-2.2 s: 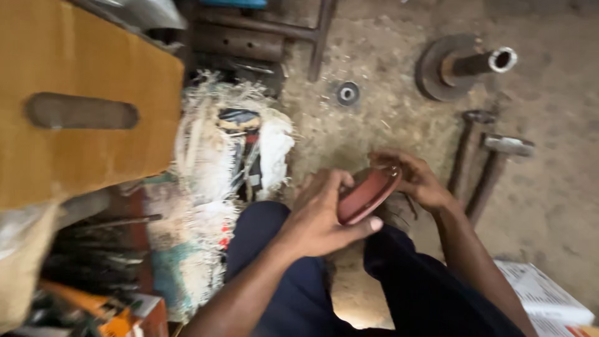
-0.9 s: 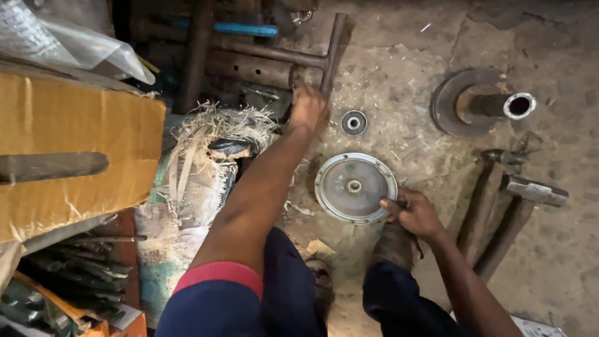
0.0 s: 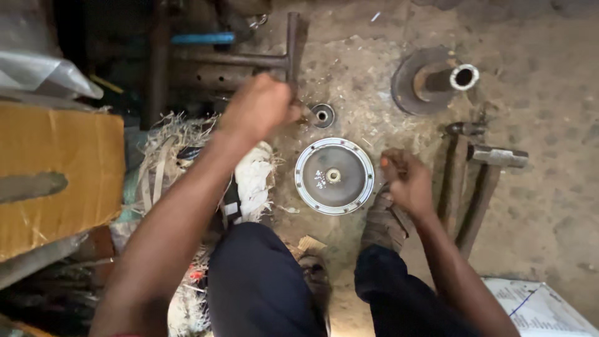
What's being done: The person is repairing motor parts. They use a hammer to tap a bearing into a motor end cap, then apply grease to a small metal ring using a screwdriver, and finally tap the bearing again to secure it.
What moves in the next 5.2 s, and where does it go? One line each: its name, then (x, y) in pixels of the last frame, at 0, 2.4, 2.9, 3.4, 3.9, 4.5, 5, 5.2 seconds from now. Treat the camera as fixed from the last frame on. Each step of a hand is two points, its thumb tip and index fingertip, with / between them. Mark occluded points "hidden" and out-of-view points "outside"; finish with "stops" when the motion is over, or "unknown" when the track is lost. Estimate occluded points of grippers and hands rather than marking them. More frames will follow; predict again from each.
red and silver motor end cap: (334, 176) (334, 176) (334, 176) (334, 176) (334, 176) (340, 186) (342, 178) (365, 146)
slim steel punch shaft: (303, 111) (409, 222) (403, 212) (397, 173) (403, 178) (410, 183) (410, 183) hidden
short dark metal pipe: hidden hidden hidden hidden (421, 144) (376, 199) (354, 194) (382, 170)
right hand: (384, 159)/(386, 153) (409, 239)/(406, 234) (400, 231)/(399, 228) (393, 192)/(407, 172) (393, 159)/(406, 141) (383, 232)/(388, 200) (367, 224)/(370, 197) (365, 189)/(373, 155)

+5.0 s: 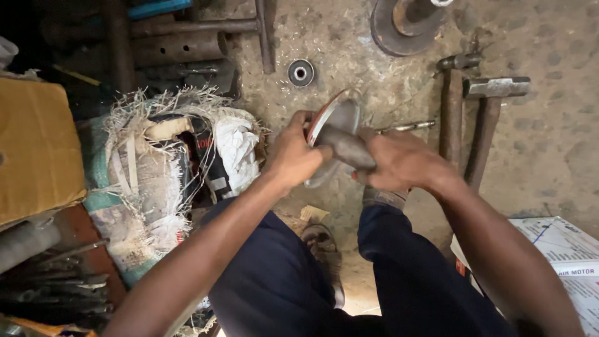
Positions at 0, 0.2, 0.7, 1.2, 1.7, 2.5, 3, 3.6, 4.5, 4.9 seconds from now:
red and silver motor end cap: (332, 133) (350, 92) (353, 82) (356, 88) stops
slim steel punch shaft: (407, 126) hidden hidden hidden (396, 147) (354, 88) (359, 100) (363, 92) (369, 99) (357, 91)
short dark metal pipe: (347, 148) (374, 116) hidden hidden hidden hidden hidden hidden hidden hidden
large square-headed hammer: (487, 120) (487, 120) (487, 120) (487, 120) (487, 120) (487, 120) (491, 125) (413, 195) (412, 209) (393, 172)
left hand: (331, 149)/(317, 112) (358, 132)/(330, 86) (341, 102)/(357, 86) (353, 103)/(363, 90) (401, 122)/(407, 111) (369, 92)/(374, 78) (356, 105)/(370, 95) (348, 101)/(369, 77) (363, 105)/(374, 83) (359, 103)/(369, 73)
right hand: (364, 176)/(365, 149) (358, 140)/(362, 103) (362, 117)/(361, 100) (417, 135)/(412, 123) (457, 164)/(446, 153) (491, 140)/(497, 133) (478, 142)/(498, 137) (447, 218)/(444, 231) (431, 237)/(431, 252) (408, 204)/(411, 219)

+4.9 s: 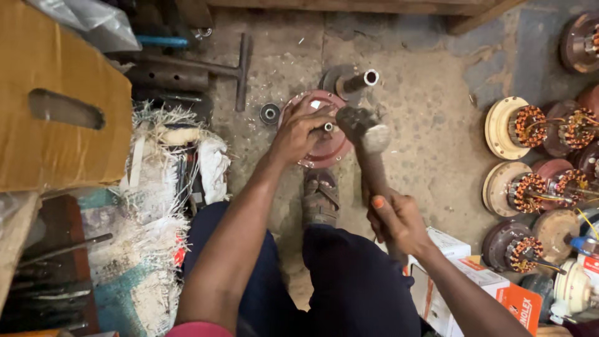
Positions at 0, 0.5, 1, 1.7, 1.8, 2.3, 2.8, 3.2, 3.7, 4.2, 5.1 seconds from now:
red and silver motor end cap: (316, 129) (321, 129) (315, 124) (240, 133) (237, 132) (245, 128) (253, 123) (255, 121) (276, 124) (327, 156) (346, 112)
slim steel punch shaft: (328, 127) (306, 102) (284, 76) (316, 62) (322, 60) stops
short dark metal pipe: hidden hidden hidden (370, 123) (351, 125) (296, 172) (289, 169) stops
large square-headed hammer: (373, 167) (391, 166) stops
flanged metal pipe stand: (350, 83) (350, 83) (350, 83) (350, 83) (350, 83) (350, 83) (350, 83) (350, 83) (327, 117) hidden hidden
left hand: (328, 136)/(336, 116) (316, 140)/(306, 92) (278, 72)/(286, 90) (196, 40)/(239, 78) (192, 41)/(237, 74) (203, 39)/(243, 74) (214, 37)/(250, 72) (217, 38)/(252, 72) (244, 41)/(277, 75) (325, 76)/(337, 85) (319, 90)/(314, 85)
right hand: (375, 193)/(371, 209) (390, 183)/(388, 197) (359, 147)/(349, 140) (346, 127)/(359, 117) (336, 129)/(342, 132) (293, 169)/(306, 175) (282, 163)/(297, 175) (340, 97)/(366, 88) (324, 121)/(328, 111) (350, 154)/(341, 149) (360, 135)/(363, 122)

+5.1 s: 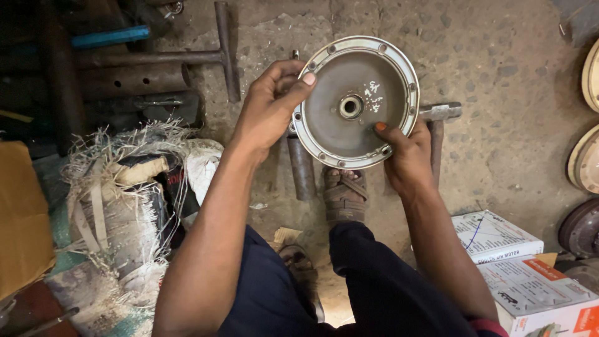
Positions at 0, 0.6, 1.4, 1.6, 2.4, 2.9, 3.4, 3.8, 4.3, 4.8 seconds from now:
red and silver motor end cap: (356, 103) (354, 105) (356, 117) stops
left hand: (312, 80)/(309, 69) (302, 79)/(296, 64) outside/(288, 333) outside unknown
right hand: (380, 127)/(385, 107) (401, 119)/(404, 94) (451, 249)/(411, 246) outside/(468, 290) unknown

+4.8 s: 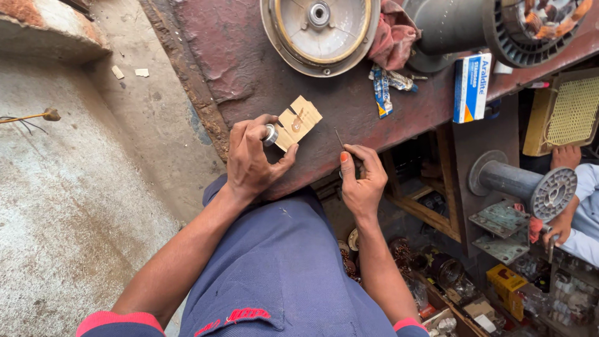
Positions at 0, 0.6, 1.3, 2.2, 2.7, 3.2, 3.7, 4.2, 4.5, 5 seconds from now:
shiny silver bearing ring: (270, 135) (304, 156) (303, 156) (289, 149) (316, 134) (341, 156) (351, 164) (352, 163) (348, 163) (350, 169)
green-handled screwdriver: (344, 152) (342, 179) (334, 181) (333, 188) (343, 192) (354, 201) (351, 199) (346, 192) (341, 192) (348, 198)
small notched cardboard piece: (298, 122) (326, 151) (326, 151) (344, 158) stops
left hand: (296, 146)/(273, 131) (312, 171)/(301, 152) (313, 171)/(301, 152) (295, 156)/(290, 147) (305, 156)/(311, 137) (333, 171)/(336, 156) (343, 180)/(344, 164) (344, 178)/(346, 164) (339, 171)/(344, 163) (339, 181)/(345, 169)
right hand: (343, 154)/(347, 147) (337, 177)/(343, 168) (330, 177)/(334, 169) (338, 186)/(333, 179) (354, 188)/(342, 184) (370, 201)/(355, 194) (359, 206)/(352, 194) (343, 201)/(346, 190) (339, 201)/(344, 190) (359, 214)/(353, 203)

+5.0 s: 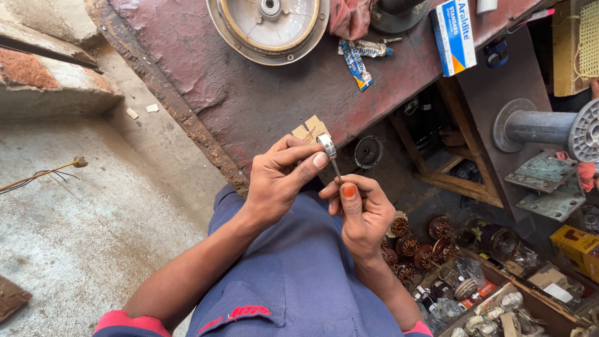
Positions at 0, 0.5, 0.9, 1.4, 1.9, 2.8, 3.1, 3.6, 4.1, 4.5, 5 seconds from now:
shiny silver bearing ring: (327, 146) (323, 144) (315, 174) (315, 177) (314, 174) (305, 162) (315, 172) (316, 173) (310, 167) (310, 158) (312, 170)
green-handled screwdriver: (339, 177) (334, 178) (356, 183) (353, 170) (353, 176) (340, 194) (356, 173) (350, 167) (346, 172) stops
left hand: (320, 161)/(325, 148) (315, 156)/(320, 147) (304, 184)/(310, 173) (306, 186)/(310, 175) (304, 181)/(310, 171) (300, 165)/(303, 158) (306, 186)/(311, 171) (308, 186)/(312, 173) (305, 169)/(305, 163) (301, 169)/(305, 159) (303, 181)/(308, 169)
right hand: (348, 189)/(342, 180) (349, 189)/(337, 182) (352, 187)/(359, 173) (347, 174)/(352, 160) (346, 180)/(350, 165) (334, 194)/(341, 182) (353, 177)/(357, 163) (345, 173)/(347, 158) (339, 176)/(343, 162) (342, 177)/(348, 163) (345, 170)/(349, 161)

